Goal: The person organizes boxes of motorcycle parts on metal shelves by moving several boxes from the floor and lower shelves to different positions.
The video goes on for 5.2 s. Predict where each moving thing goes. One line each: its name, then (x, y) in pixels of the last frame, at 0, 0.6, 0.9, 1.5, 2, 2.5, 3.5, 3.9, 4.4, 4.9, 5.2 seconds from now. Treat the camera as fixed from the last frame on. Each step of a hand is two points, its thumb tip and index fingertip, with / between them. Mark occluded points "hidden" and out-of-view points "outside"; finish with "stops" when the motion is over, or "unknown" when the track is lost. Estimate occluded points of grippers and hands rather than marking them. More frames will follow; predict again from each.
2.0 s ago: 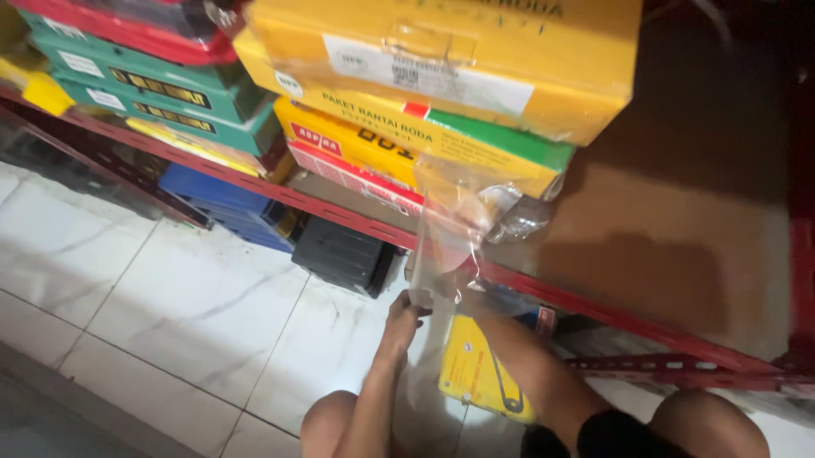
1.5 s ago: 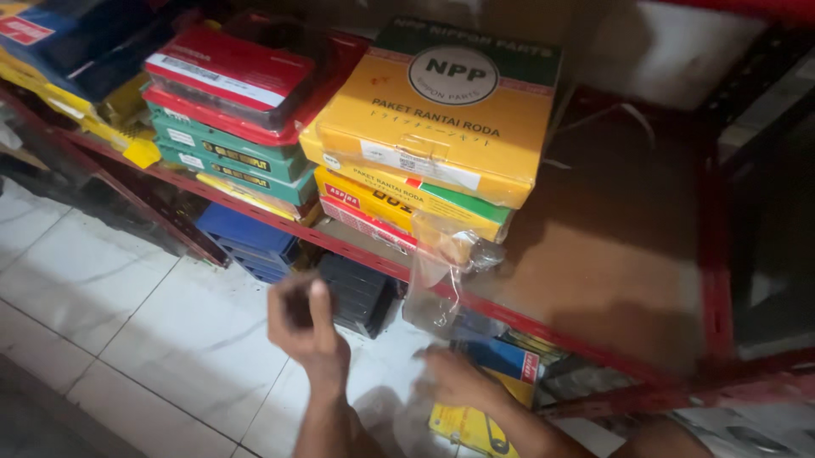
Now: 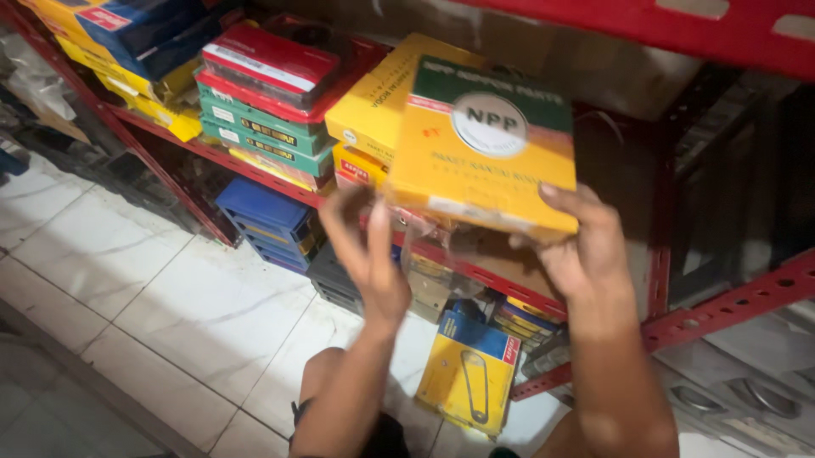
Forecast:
orange and green NPP box: (486, 142) (548, 316) (505, 365) (422, 378) (394, 361) (392, 370) (403, 348) stops
plastic-wrapped yellow and green NPP box: (376, 99) (376, 99) (376, 99) (376, 99) (376, 99) (376, 99) (376, 99) (376, 99) (452, 119) (477, 165) (488, 183)
left hand: (380, 217)/(364, 195) (400, 202)/(369, 166) (364, 169)/(370, 157) (364, 292)/(365, 296) (376, 337)/(365, 342) (376, 344)/(367, 349) (394, 354)/(382, 340) (306, 251)/(313, 243) (388, 116)/(353, 95) (385, 168)/(374, 162) (378, 187)/(395, 182)
right hand: (551, 189)/(522, 173) (598, 381)/(570, 334) (556, 413)/(546, 350) (448, 410)/(448, 374) (403, 386)/(399, 377) (392, 391)/(393, 385) (398, 360)/(405, 347) (413, 369)/(395, 352) (520, 157)/(495, 169) (546, 214)/(533, 187) (561, 251)/(545, 216)

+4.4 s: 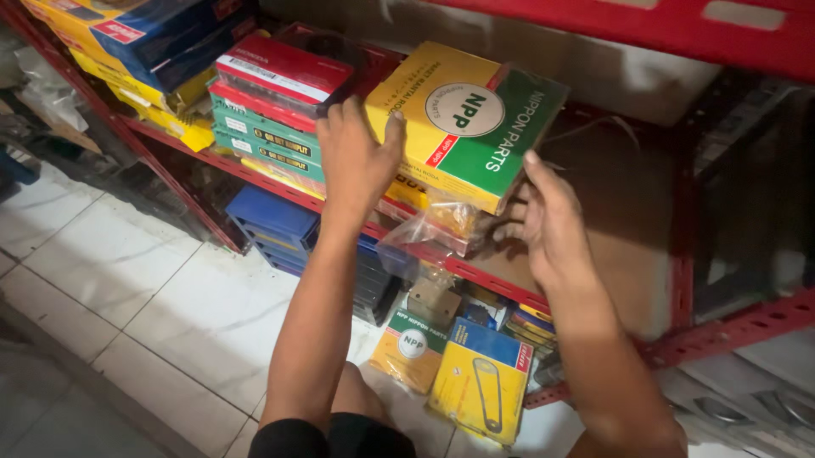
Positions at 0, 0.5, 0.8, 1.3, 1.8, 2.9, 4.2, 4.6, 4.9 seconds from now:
plastic-wrapped yellow and green NPP box: (463, 121) (488, 167) (499, 185) (522, 215) (460, 310) (399, 354) (396, 360) (396, 365) (403, 356)
left hand: (396, 118)/(359, 97) (394, 171)/(383, 165) (388, 191)/(404, 185) (448, 235)/(447, 203) (381, 328)/(384, 285) (376, 374)/(378, 365) (376, 381)/(362, 375) (376, 387)/(374, 383) (388, 373)/(386, 371)
right hand: (532, 157)/(505, 170) (559, 216)/(545, 188) (575, 252)/(557, 216) (609, 284)/(584, 232) (552, 378)/(548, 318) (424, 368)/(413, 364) (412, 410)/(420, 392) (410, 419)/(418, 407) (415, 420)/(418, 407)

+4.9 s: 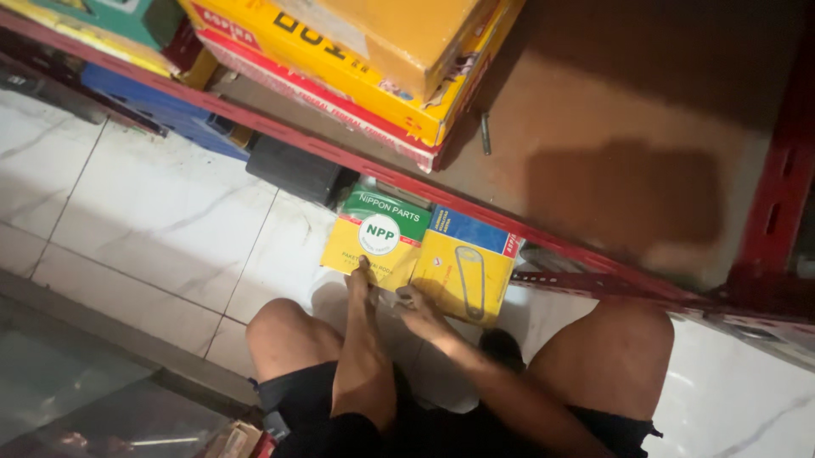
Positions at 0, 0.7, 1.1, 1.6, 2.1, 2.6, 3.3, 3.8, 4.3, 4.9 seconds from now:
orange and green NPP box: (395, 36) (395, 36) (395, 36) outside (404, 66) (335, 270) (378, 245) (381, 238) (386, 242) (378, 276)
left hand: (363, 255)/(361, 251) (317, 235)/(297, 243) (208, 23)/outside outside (241, 201)/(241, 73) (202, 334)/(230, 244) (346, 243)/(338, 237) (344, 232)/(342, 225) (356, 243)/(348, 225) (208, 108)/(183, 81)
right hand: (393, 304)/(396, 289) (384, 281)/(379, 267) (468, 221)/(444, 164) (534, 35)/outside (552, 183)/(505, 124) (380, 363)/(380, 286) (394, 275)/(388, 269) (386, 280)/(407, 252) (386, 274)/(394, 251) (368, 298)/(350, 253)

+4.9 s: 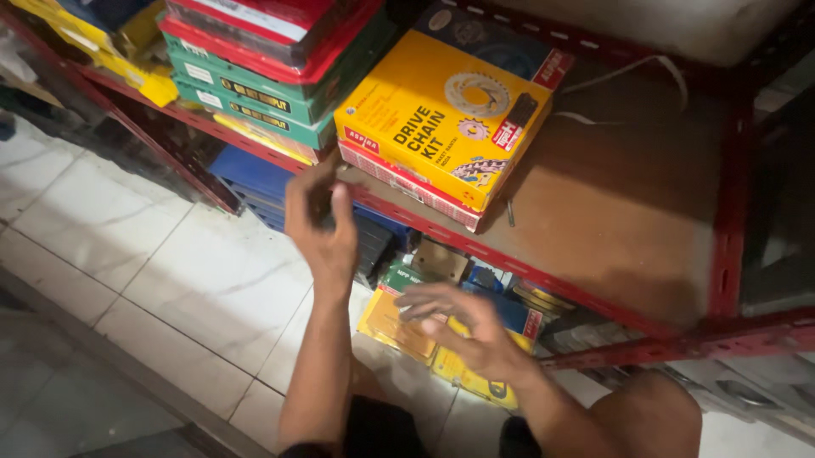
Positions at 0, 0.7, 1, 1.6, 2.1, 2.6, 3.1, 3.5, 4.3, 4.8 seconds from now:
Aspira drive chain kit box with red box underneath: (448, 114) (462, 107) (459, 104) (484, 123) (502, 105) (414, 196) (320, 337) (379, 322) (405, 316) (407, 316)
left hand: (340, 188)/(330, 173) (414, 136)/(349, 124) (403, 119)/(344, 119) (414, 114)/(415, 114) (407, 110)/(407, 90) (303, 254)/(305, 217) (249, 386)/(250, 352) (328, 326)/(327, 314) (361, 307)/(364, 302) (366, 304)/(364, 303)
right hand: (424, 324)/(410, 294) (515, 144)/(504, 144) (512, 148)/(499, 145) (535, 155)/(518, 141) (550, 165)/(544, 142) (487, 303)/(501, 229) (398, 415)/(414, 329) (410, 371)/(415, 342) (416, 356)/(419, 342) (413, 356)/(414, 345)

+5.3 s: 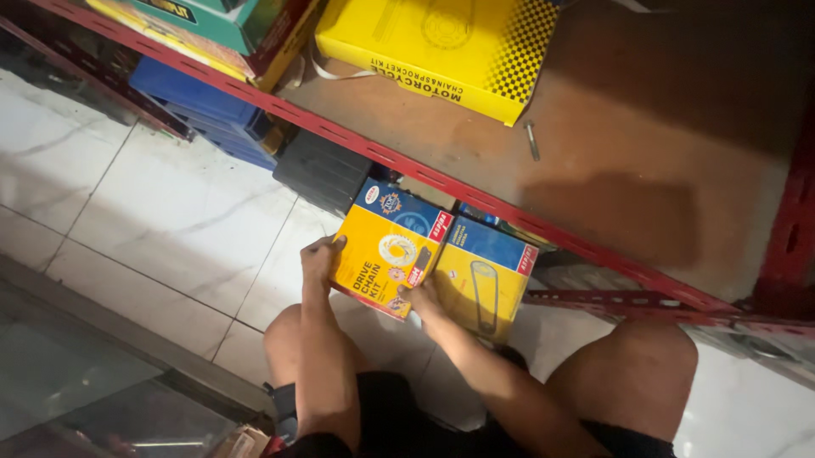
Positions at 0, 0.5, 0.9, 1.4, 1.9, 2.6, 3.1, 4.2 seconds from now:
Aspira drive chain kit box with red box underneath: (390, 248) (395, 248) (386, 245) (385, 242) (389, 244) (389, 270) stops
yellow motorcycle chain and sprocket box: (436, 51) (436, 51) (436, 51) (436, 51) (436, 51) (436, 51) outside outside
left hand: (341, 242)/(340, 239) (345, 242)/(344, 241) (325, 253)/(337, 263) (332, 253)/(346, 249) (330, 249)/(333, 267) (363, 21)/(308, 7) (379, 17)/(320, 10) outside
right hand: (401, 290)/(411, 269) (409, 281)/(415, 266) (431, 224)/(446, 199) (420, 223)/(419, 190) (442, 241)/(441, 210) (465, 361)/(455, 340) (479, 33)/(504, 8) outside/(501, 4)

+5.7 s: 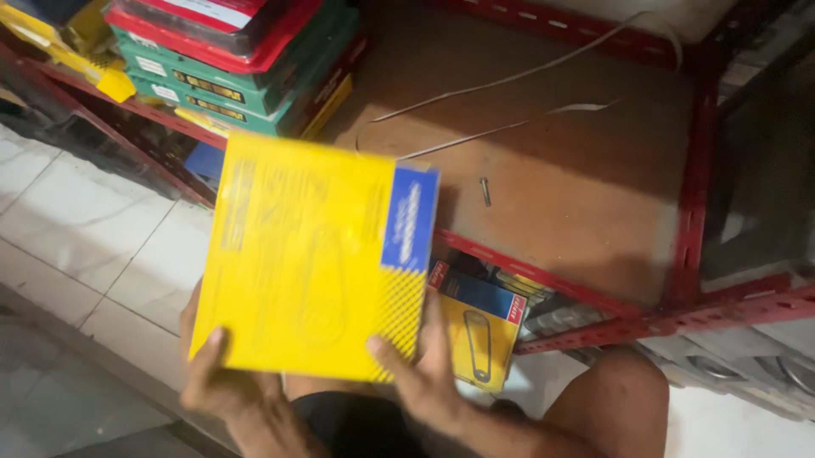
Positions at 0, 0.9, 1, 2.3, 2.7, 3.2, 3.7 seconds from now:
yellow motorcycle chain and sprocket box: (316, 261) (385, 290) (390, 292) (384, 302) stops
white plastic strap: (484, 87) (484, 87) (484, 87) (524, 101) (559, 89) (440, 230) (377, 361)
left hand: (224, 320)/(217, 267) (325, 298)/(327, 292) (335, 295)/(324, 296) (443, 152)/(434, 80) (410, 125)/(398, 73) (254, 192)/(250, 193) (354, 238)/(322, 255)
right hand: (377, 334)/(397, 282) (398, 334)/(403, 314) (399, 333)/(403, 306) (429, 348)/(427, 326) (430, 367)/(425, 342) (529, 420)/(515, 411) (399, 373)/(426, 257)

